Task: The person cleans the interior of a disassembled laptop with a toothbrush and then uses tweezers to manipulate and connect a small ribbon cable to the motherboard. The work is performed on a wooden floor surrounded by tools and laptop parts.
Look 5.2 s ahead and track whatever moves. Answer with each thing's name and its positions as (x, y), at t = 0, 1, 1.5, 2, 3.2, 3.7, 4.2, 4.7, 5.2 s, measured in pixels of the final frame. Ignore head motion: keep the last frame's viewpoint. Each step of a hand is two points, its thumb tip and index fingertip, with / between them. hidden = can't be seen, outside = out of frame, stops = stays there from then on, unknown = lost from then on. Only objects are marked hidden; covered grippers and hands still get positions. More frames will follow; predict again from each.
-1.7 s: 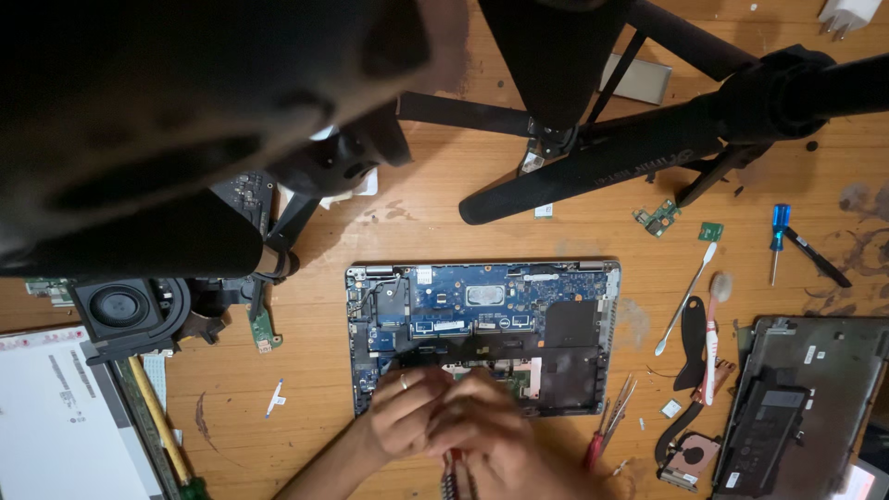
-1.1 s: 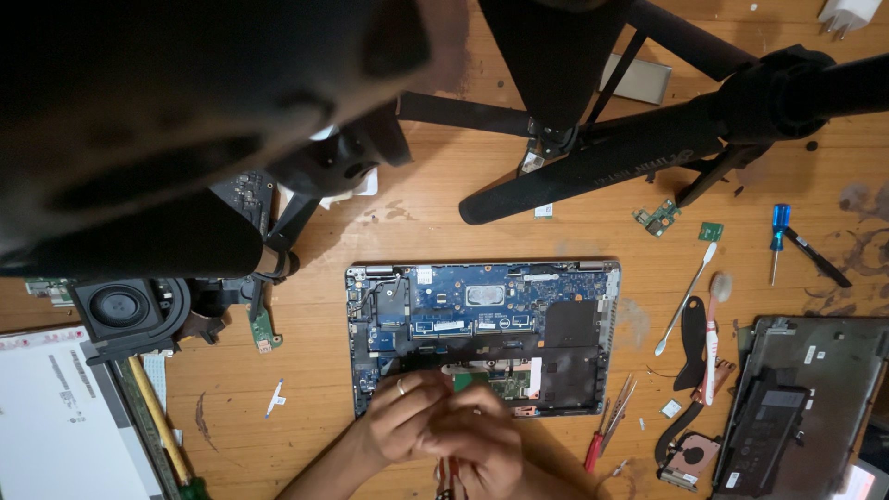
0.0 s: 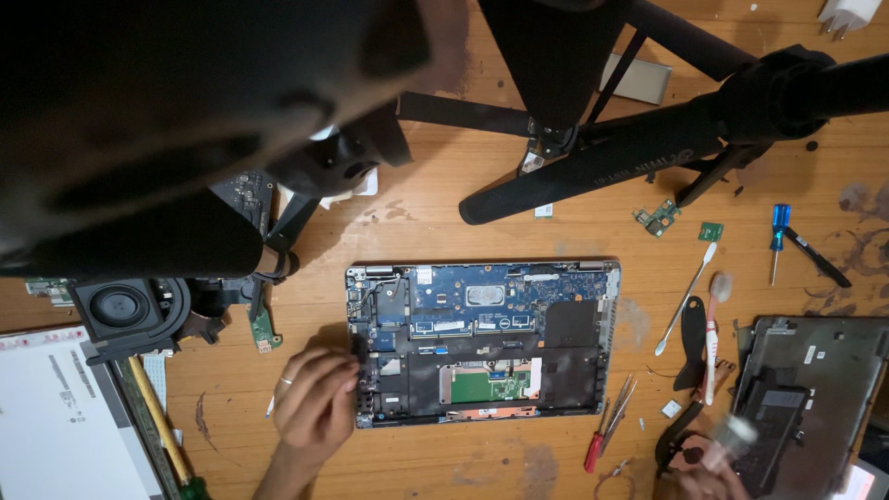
stars-and-stripes screwdriver: (722, 449) hidden hidden (672, 493) (513, 470) (516, 469) (519, 469) (527, 469) (533, 471)
left hand: (352, 371)/(355, 365) (618, 485)/(625, 464) (663, 475)/(682, 471) outside/(552, 492) (440, 439)/(455, 426) (446, 451)/(457, 426) (443, 447)/(458, 424) (451, 437)/(458, 419) (448, 439)/(457, 417)
right hand: (693, 431)/(683, 430) (706, 454)/(689, 440) (705, 470)/(684, 450) (699, 486)/(673, 465) outside/(542, 488) outside/(534, 488) (530, 491)/(535, 477) (542, 482)/(547, 469) (547, 476)/(557, 472)

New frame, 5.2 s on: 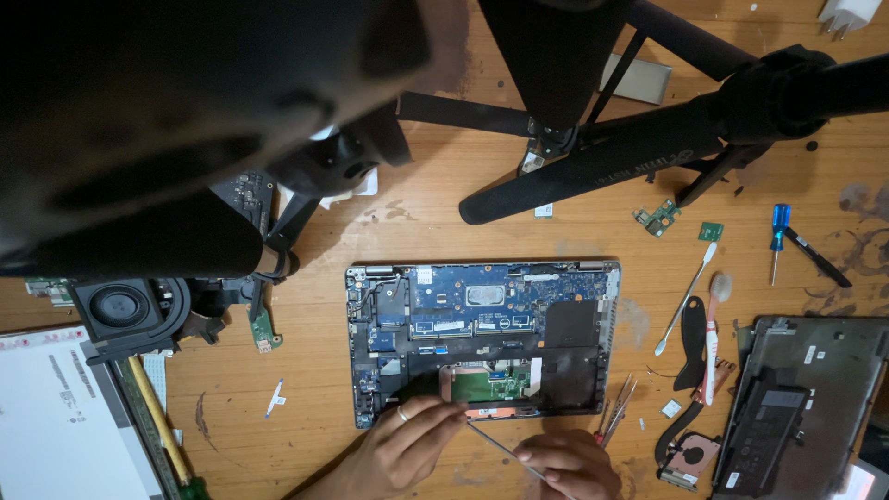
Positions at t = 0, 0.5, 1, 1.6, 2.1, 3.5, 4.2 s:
stars-and-stripes screwdriver: (531, 469) (539, 470) (456, 387) (445, 372) (391, 395) (373, 361) (369, 388)
left hand: (446, 438)/(455, 416) (346, 355)/(347, 333) (365, 335)/(345, 301) (364, 335)/(347, 303) (380, 331)/(374, 310) (383, 313)/(379, 295) (399, 331)/(386, 300)
right hand: (545, 474)/(555, 471) (501, 471)/(510, 440) (405, 357)/(419, 343) (392, 351)/(412, 335) (376, 345)/(403, 335) (389, 313)/(374, 322) (384, 356)/(365, 361)

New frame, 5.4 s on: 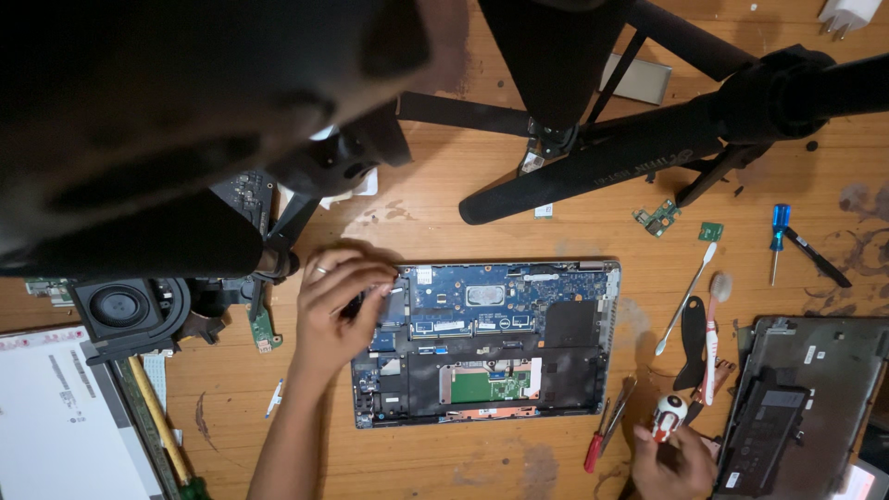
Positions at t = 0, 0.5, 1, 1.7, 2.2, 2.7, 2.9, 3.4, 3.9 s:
stars-and-stripes screwdriver: (665, 426) (629, 430) (621, 432) (414, 348) (419, 303) (408, 316) (410, 329) (408, 353) (462, 361)
left hand: (392, 281)/(394, 274) (397, 281)/(402, 276) (408, 318)/(410, 313) (387, 327)/(386, 266) (386, 319)/(358, 250) (370, 323)/(372, 253) (367, 333)/(389, 258) (388, 316)/(392, 265) (396, 326)/(381, 274)
right hand: (641, 423)/(658, 417) (611, 427)/(628, 414) (607, 430)/(618, 420) (437, 347)/(415, 310) (440, 316)/(428, 277) (436, 323)/(424, 302) (430, 314)/(418, 305) (421, 336)/(412, 321) (478, 344)/(458, 321)

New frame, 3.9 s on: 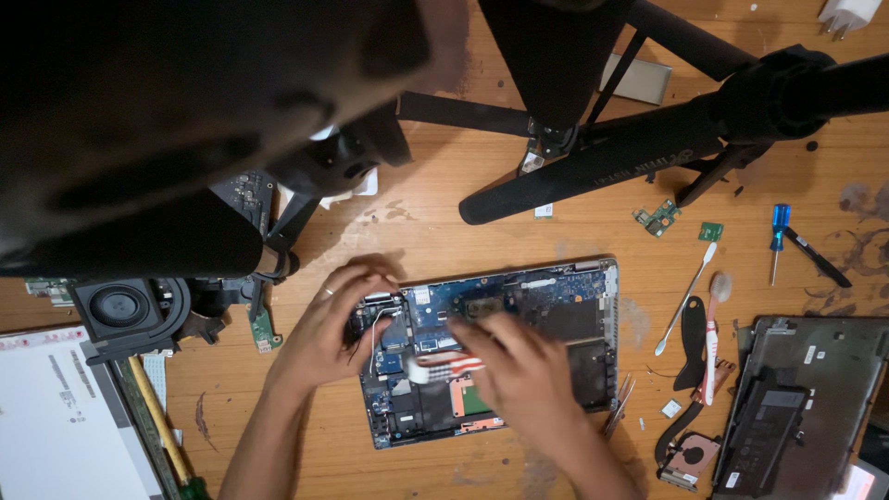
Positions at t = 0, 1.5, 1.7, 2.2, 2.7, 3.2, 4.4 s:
open laptop with blue motherboard: (486, 350) (486, 350) (486, 350) (485, 350) (474, 348) (455, 347) (455, 349)
stars-and-stripes screwdriver: (463, 362) (755, 425) (765, 445) (740, 399) (733, 385) stops
metal tweezers: (618, 410) (618, 410) (618, 410) (618, 410) (618, 410) (626, 392) (428, 293)
left hand: (396, 327)/(381, 275) (402, 325)/(393, 296) (404, 328)/(398, 294) (397, 331)/(403, 298) (377, 319)/(389, 291) (356, 312)/(367, 284) (360, 328)/(361, 321)
right hand: (478, 345)/(458, 323) (745, 425)/(775, 410) (754, 434)/(769, 421) (730, 423)/(750, 413) (727, 415)/(746, 409) (628, 402)/(638, 400) (404, 306)/(398, 291)

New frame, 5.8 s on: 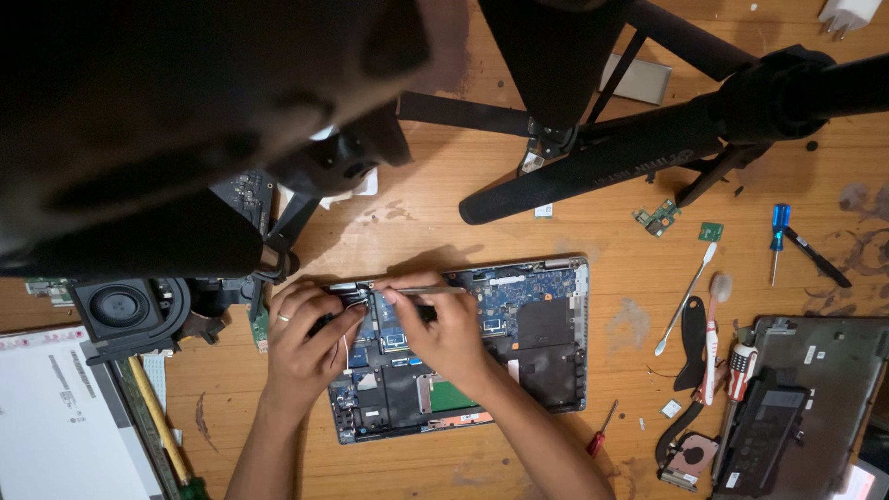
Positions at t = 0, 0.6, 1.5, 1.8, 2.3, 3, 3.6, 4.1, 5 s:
metal tweezers: (424, 290) (423, 284) (403, 305) (414, 296) (409, 297) (403, 310) (420, 299) (390, 302) (337, 306)
left hand: (362, 320)/(360, 313) (366, 318)/(363, 304) (364, 309)/(355, 294) (355, 315)/(358, 302) (344, 317)/(345, 305) (352, 317)/(347, 300) (352, 298)/(344, 277) (341, 292)/(332, 269) (338, 302)/(331, 288)
right hand: (391, 293)/(390, 283) (391, 287)/(395, 277) (384, 299)/(391, 292) (384, 299)/(385, 291) (378, 301)/(378, 294) (377, 307)/(382, 302) (392, 304)/(393, 295) (365, 306)/(368, 287) (365, 310)/(371, 296)

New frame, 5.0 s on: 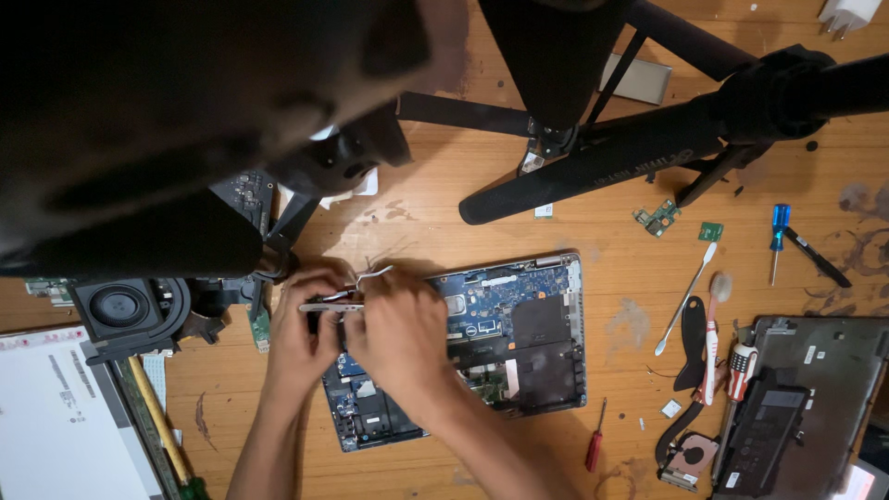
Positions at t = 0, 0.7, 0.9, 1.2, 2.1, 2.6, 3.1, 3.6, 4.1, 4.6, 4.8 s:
metal tweezers: (336, 307) (369, 328) (366, 329) (369, 331) (353, 336) (361, 329) (367, 332) (366, 329) (365, 327) (371, 330) (367, 334)
left hand: (337, 303)/(330, 289) (338, 300)/(348, 290) (337, 309)/(353, 295) (352, 317)/(353, 303) (348, 316)/(347, 304) (343, 325)/(341, 319) (340, 335)/(345, 322) (345, 316)/(351, 305) (349, 312)/(352, 299) (358, 314)/(357, 299) (359, 314)/(353, 300)
right hand: (364, 311)/(370, 297) (384, 325)/(376, 308) (388, 328)/(380, 309) (373, 332)/(373, 308) (371, 327)/(364, 308) (381, 324)/(374, 307) (380, 318)/(368, 307) (388, 316)/(373, 297) (391, 316)/(369, 291) (392, 319)/(369, 290) (381, 334)/(372, 304)

